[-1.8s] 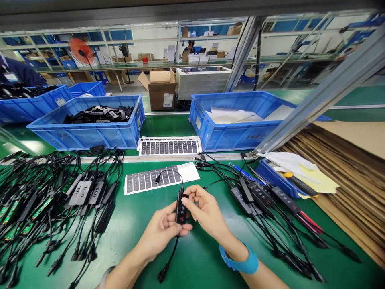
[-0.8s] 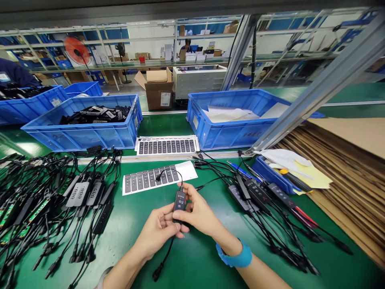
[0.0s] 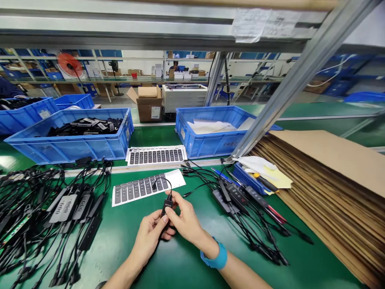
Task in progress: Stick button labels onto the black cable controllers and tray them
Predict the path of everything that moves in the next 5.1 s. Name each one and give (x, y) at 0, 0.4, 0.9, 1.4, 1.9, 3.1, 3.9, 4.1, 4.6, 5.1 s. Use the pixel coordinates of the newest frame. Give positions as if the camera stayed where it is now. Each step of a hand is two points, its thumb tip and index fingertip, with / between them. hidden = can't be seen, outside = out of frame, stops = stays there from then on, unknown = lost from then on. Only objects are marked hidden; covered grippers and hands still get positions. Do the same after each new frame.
black cable controller: (167, 212) (236, 173) hidden hidden hidden hidden hidden hidden hidden hidden
black cable controller: (96, 206) (96, 206) (96, 206) (83, 204) (125, 194) (165, 210) (165, 211) (165, 211) (164, 210) (161, 212)
black button label: hidden hidden (163, 185) (174, 189) (170, 194) (165, 210) (165, 211) (165, 211) (164, 207) (162, 206)
left hand: (171, 214)/(174, 213) (150, 211)/(147, 196) (150, 210)/(148, 197) (94, 205)/(96, 205) (133, 195)/(131, 190) (170, 224)/(167, 204) (169, 219)/(167, 204) (169, 219)/(167, 205) (171, 223)/(172, 215) (165, 210)/(168, 218)
right hand: (168, 206)/(164, 193) (232, 170)/(230, 160) (161, 174)/(162, 176) (182, 180)/(183, 183) (176, 188)/(177, 188) (164, 200)/(166, 198) (163, 201)/(166, 198) (164, 202)/(165, 198) (157, 216)/(162, 194) (162, 204)/(159, 198)

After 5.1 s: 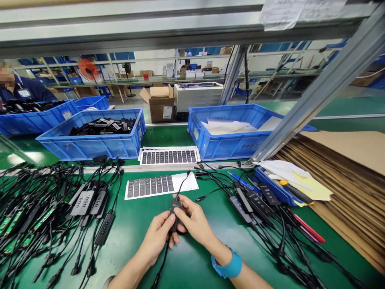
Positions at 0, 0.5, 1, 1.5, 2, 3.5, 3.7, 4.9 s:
black cable controller: (174, 215) (231, 188) hidden hidden hidden hidden hidden hidden
black cable controller: (105, 229) (105, 229) (105, 229) (97, 228) (157, 203) (175, 214) stops
black button label: hidden hidden (168, 185) (183, 192) (181, 201) (175, 215) stops
left hand: (180, 214)/(182, 222) (163, 209)/(161, 197) (156, 210)/(153, 194) (105, 228)/(107, 220) (160, 212)/(157, 192) (180, 228)/(177, 204) stops
right hand: (176, 207)/(172, 200) (229, 181)/(223, 172) (170, 176)/(168, 176) (192, 185)/(191, 188) (188, 193)/(187, 193) (174, 204)/(178, 202) (175, 203)/(178, 201) (175, 206)/(181, 191)

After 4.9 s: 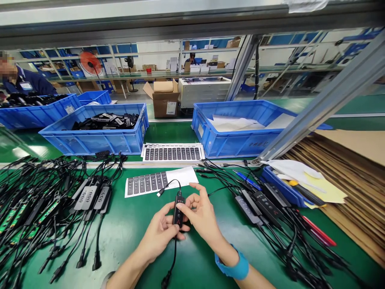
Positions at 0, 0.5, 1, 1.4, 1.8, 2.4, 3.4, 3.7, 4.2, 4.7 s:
black cable controller: (178, 214) (180, 219) (178, 209) (260, 181) hidden hidden hidden hidden hidden hidden
black cable controller: (102, 197) (102, 197) (102, 197) (102, 197) (102, 197) (102, 197) (100, 197) (147, 190) (181, 210) (181, 211)
black button label: (179, 214) (181, 216) (180, 205) hidden hidden hidden hidden hidden hidden hidden
black button label: hidden hidden hidden hidden (165, 183) (164, 185) (176, 198) (188, 192) (185, 211) (183, 214)
left hand: (186, 225)/(181, 203) (188, 219)/(190, 224) (181, 213)/(185, 215) (158, 205)/(154, 189) (159, 207)/(154, 191) (131, 198)/(137, 187) (111, 188)/(110, 179) (151, 190)/(149, 185) (187, 228)/(183, 205) (189, 227)/(184, 206)
right hand: (179, 204)/(186, 188) (181, 199)/(179, 206) (183, 201)/(178, 189) (243, 173)/(246, 164) (167, 176)/(164, 176) (166, 177)/(165, 175) (183, 196)/(185, 198) (195, 190)/(197, 189) (185, 200)/(189, 197) (183, 203)/(186, 199)

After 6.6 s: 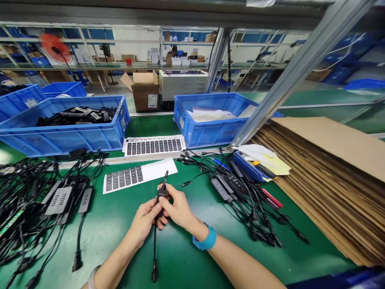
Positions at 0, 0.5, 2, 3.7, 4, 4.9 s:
black cable controller: (161, 201) (227, 161) hidden hidden hidden hidden
black cable controller: (85, 200) (85, 200) hidden (166, 199) (165, 202) (167, 203)
black button label: hidden hidden (168, 178) (183, 172) (174, 194) (168, 204)
left hand: (168, 203)/(169, 209) (145, 196)/(138, 181) unknown
right hand: (162, 199)/(157, 189) (218, 163)/(218, 151) (167, 179)/(173, 177) (195, 173)/(191, 170) (174, 183)/(177, 184) (165, 193)/(168, 192)

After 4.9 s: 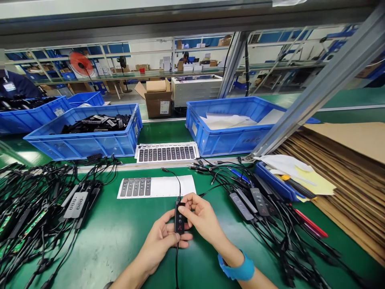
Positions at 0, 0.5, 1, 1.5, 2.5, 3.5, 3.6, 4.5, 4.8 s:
black cable controller: (179, 218) (179, 219) (180, 218) (179, 214) (203, 193) hidden hidden hidden hidden
black cable controller: hidden hidden hidden hidden hidden hidden hidden (144, 188) (175, 211)
black button label: hidden hidden hidden hidden hidden (141, 187) (150, 187) (185, 192) (187, 203)
left hand: (186, 233)/(183, 211) (186, 229)/(183, 210) (187, 230)/(184, 212) (190, 235)/(186, 214) (178, 215)/(177, 204) (181, 225)/(180, 201) (160, 207)/(161, 192) (148, 194)/(142, 180) (182, 222)/(175, 205)
right hand: (178, 207)/(181, 205) (178, 207)/(181, 206) (180, 208)/(181, 207) (172, 226)/(176, 195) (203, 186)/(199, 173) (148, 181)/(147, 186) (162, 182)/(160, 186) (194, 192)/(194, 189) (191, 192)/(192, 192)

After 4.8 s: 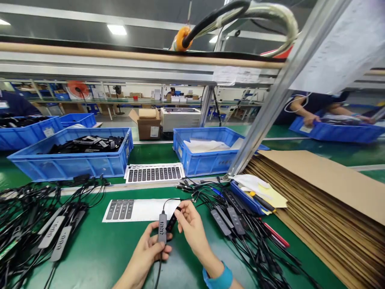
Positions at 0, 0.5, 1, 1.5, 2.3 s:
black button label: (173, 220) (168, 233) stops
left hand: (169, 239)/(163, 224) (170, 247)/(165, 228) (171, 247)/(166, 228) (170, 241)/(166, 229) (171, 243)/(167, 229)
right hand: (176, 208)/(178, 210) (164, 222)/(167, 219) stops

